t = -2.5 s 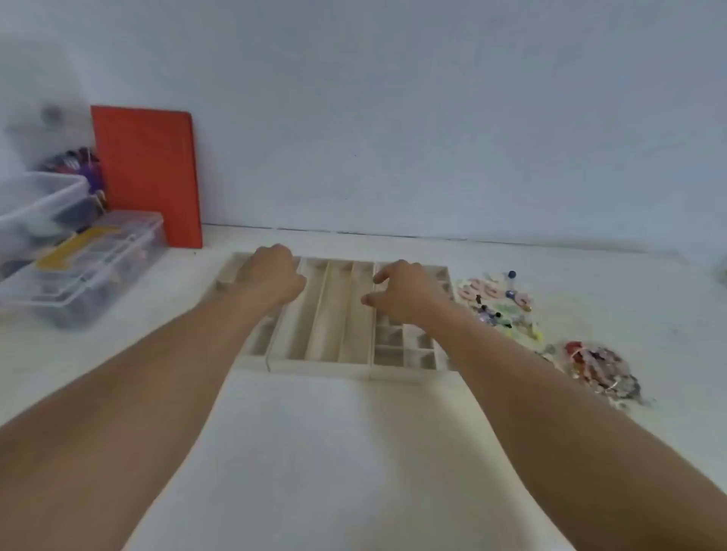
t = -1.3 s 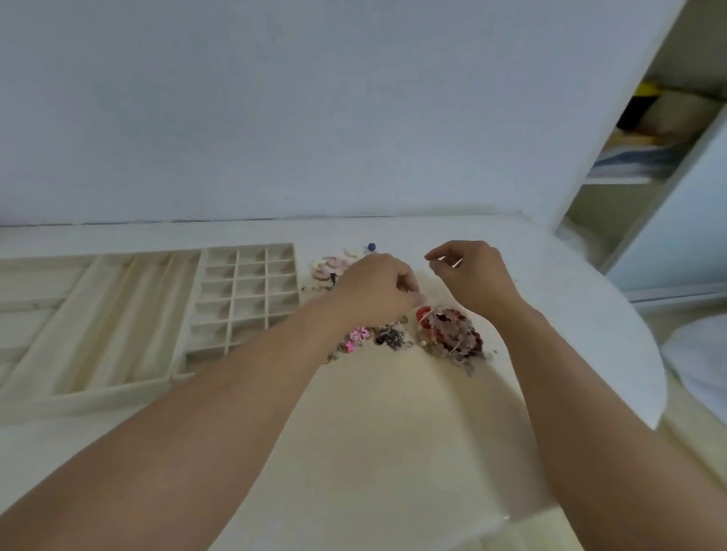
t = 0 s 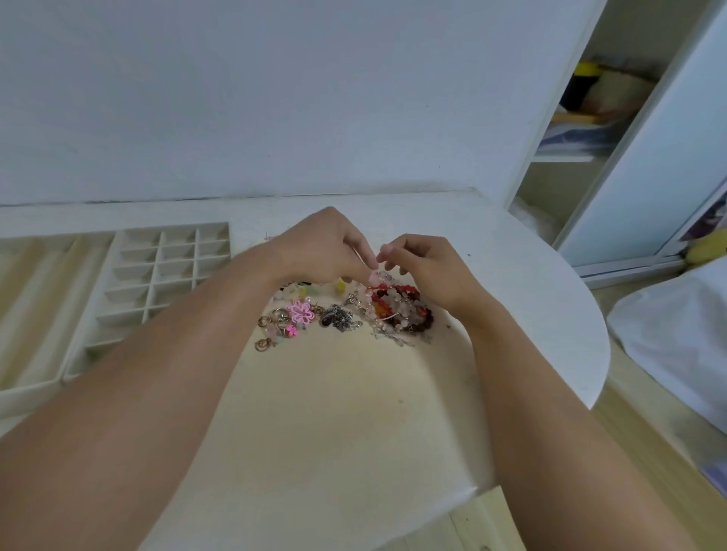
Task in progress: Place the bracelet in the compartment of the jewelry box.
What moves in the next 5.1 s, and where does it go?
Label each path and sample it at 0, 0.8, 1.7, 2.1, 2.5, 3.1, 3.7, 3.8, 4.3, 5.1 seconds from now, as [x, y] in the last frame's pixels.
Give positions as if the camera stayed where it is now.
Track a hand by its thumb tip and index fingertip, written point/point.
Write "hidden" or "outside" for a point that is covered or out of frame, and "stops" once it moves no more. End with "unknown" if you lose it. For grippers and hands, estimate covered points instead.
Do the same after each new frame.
thin silver bracelet: [366, 293] [360, 290] [356, 253] [329, 208] [35, 186] outside outside outside outside outside
pale pink charm bracelet: [394, 302] [390, 298] [380, 261] [391, 227] [101, 224] outside outside outside outside outside
left hand: [384, 281]/[379, 272] [368, 271]/[368, 272] [367, 237]/[367, 242] [319, 190]/[323, 195] [22, 165]/[26, 169] outside outside outside outside outside
right hand: [384, 245]/[380, 263] [385, 278]/[387, 259] [381, 238]/[388, 239] [390, 194]/[388, 195] [71, 197]/[97, 218] outside outside outside outside outside

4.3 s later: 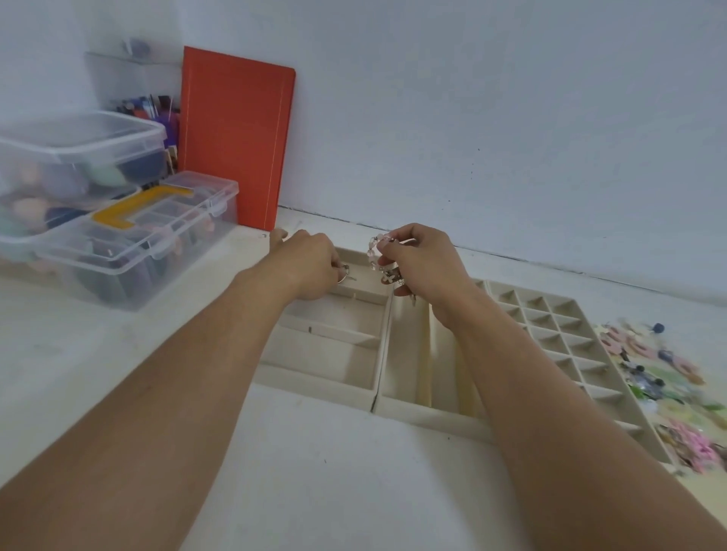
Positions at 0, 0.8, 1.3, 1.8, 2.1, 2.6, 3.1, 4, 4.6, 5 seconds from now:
pale pink charm bracelet: [383, 259] [359, 262] [364, 269] [358, 277] [362, 279] [355, 278] [359, 276] [377, 280] stops
left hand: [344, 263]/[341, 275] [336, 267]/[334, 272] [343, 269]/[341, 273] [339, 268]/[343, 274] [338, 265]/[345, 271] [325, 262]/[342, 252] [320, 268]/[338, 259] [338, 261]/[350, 245] [394, 266]/[384, 256] [684, 372]/[673, 348]
right hand: [382, 240]/[382, 244] [362, 243]/[366, 246] [376, 258]/[383, 250] [379, 276]/[376, 278] [381, 274]/[375, 271] [364, 277]/[356, 276] [377, 275]/[372, 269] [425, 266]/[413, 266] [613, 312]/[600, 311] outside

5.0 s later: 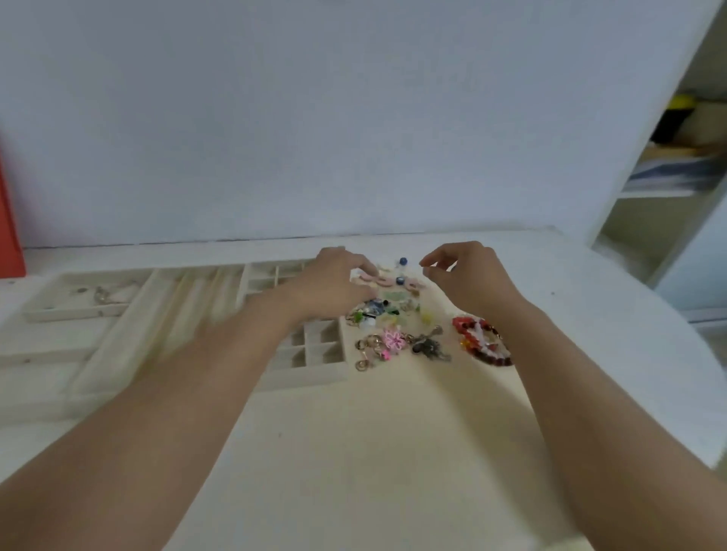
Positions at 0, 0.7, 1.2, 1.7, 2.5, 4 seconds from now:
red bead bracelet: [470, 327] [466, 331] [473, 321] [446, 290] [259, 296] [43, 325]
translucent white bead bracelet: [485, 340] [488, 328] [490, 307] [487, 273] [297, 281] [79, 311]
left hand: [377, 289]/[378, 274] [452, 321]/[459, 317] [461, 306]/[459, 309] [454, 262]/[453, 271] [293, 261]/[293, 266] [54, 315]/[64, 296]
right hand: [427, 267]/[420, 268] [477, 320]/[480, 319] [475, 287]/[482, 301] [485, 241]/[482, 250] [286, 264]/[292, 250] [88, 293]/[87, 291]

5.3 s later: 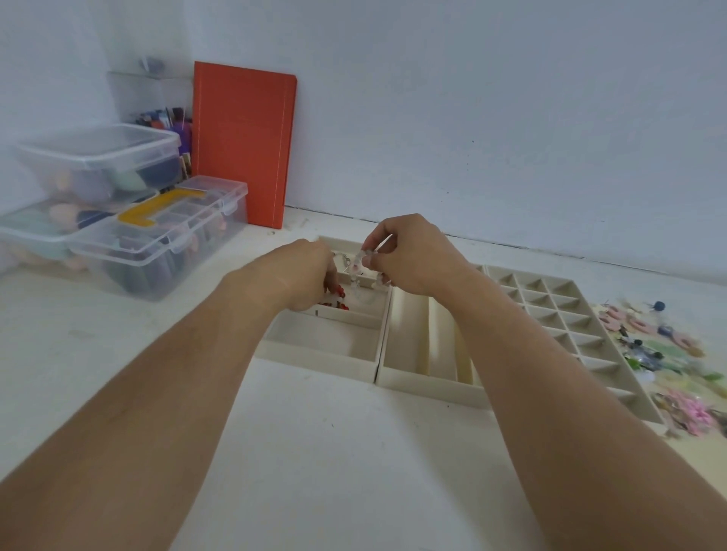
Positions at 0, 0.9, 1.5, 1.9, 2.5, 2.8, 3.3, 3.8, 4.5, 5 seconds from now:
translucent white bead bracelet: [366, 276] [359, 296] stops
left hand: [327, 289]/[338, 291] [326, 290]/[338, 290] [351, 295]/[333, 280] [340, 294]/[338, 289] [347, 285]/[360, 291] [338, 287]/[351, 286] [323, 280]/[339, 287] [388, 254]/[395, 250] outside outside
right hand: [366, 258]/[366, 256] [362, 290]/[350, 288] [373, 289]/[359, 293] [367, 291]/[351, 281] [378, 285]/[359, 282] [375, 287]/[359, 282] [382, 293]/[359, 291] [440, 240]/[422, 233] outside outside

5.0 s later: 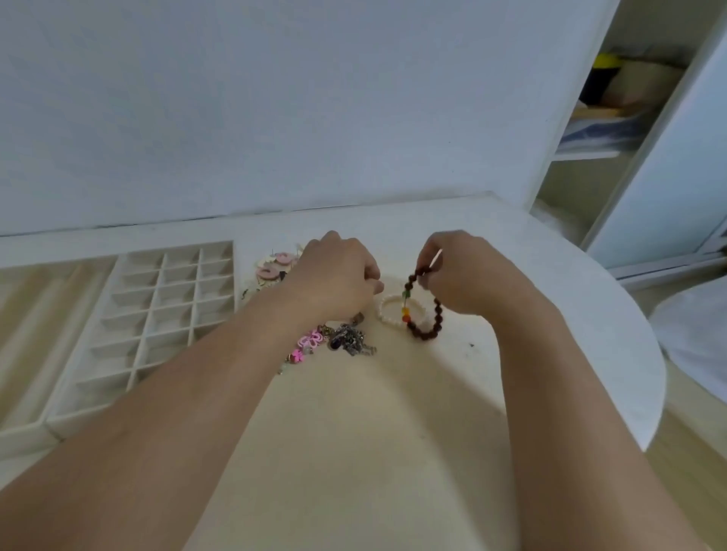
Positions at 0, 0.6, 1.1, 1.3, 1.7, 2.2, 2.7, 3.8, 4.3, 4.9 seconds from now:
white pearl bracelet: [400, 310] [400, 315] [267, 290] [174, 272] outside outside outside outside outside outside
dark bead bracelet with rainbow beads: [421, 304] [416, 241] [417, 228] [324, 240] outside outside outside outside outside outside
left hand: [382, 277]/[380, 278] [392, 298]/[380, 294] [353, 241]/[357, 226] [205, 236]/[211, 221] outside outside outside outside outside outside
right hand: [429, 276]/[419, 274] [430, 212]/[426, 206] [432, 195]/[430, 183] [328, 207]/[313, 196] outside outside outside outside outside outside

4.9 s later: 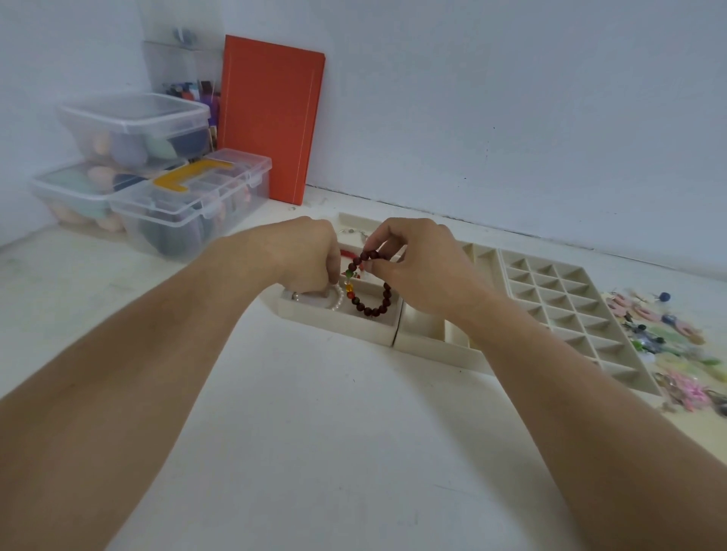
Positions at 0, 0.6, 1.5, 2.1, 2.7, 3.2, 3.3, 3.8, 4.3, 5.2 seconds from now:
dark bead bracelet with rainbow beads: [368, 284] [371, 294] [368, 306] [366, 306] [366, 306] [366, 306] [366, 306] [366, 306] [366, 306] [348, 306]
left hand: [322, 286]/[340, 286] [350, 287]/[350, 273] [350, 295]/[357, 287] [348, 291]/[357, 281] [323, 269]/[346, 254] [356, 258]/[370, 254] [357, 261]/[380, 263] [354, 262]/[374, 277] [311, 285]/[334, 253] [310, 288]/[334, 233]
right hand: [366, 260]/[367, 255] [380, 282]/[369, 270] [393, 295]/[389, 293] [392, 296]/[388, 293] [383, 291]/[386, 276] [412, 272]/[396, 265] [426, 268]/[395, 258] [412, 273]/[401, 278] [403, 275]/[391, 272] [360, 292]/[330, 305]

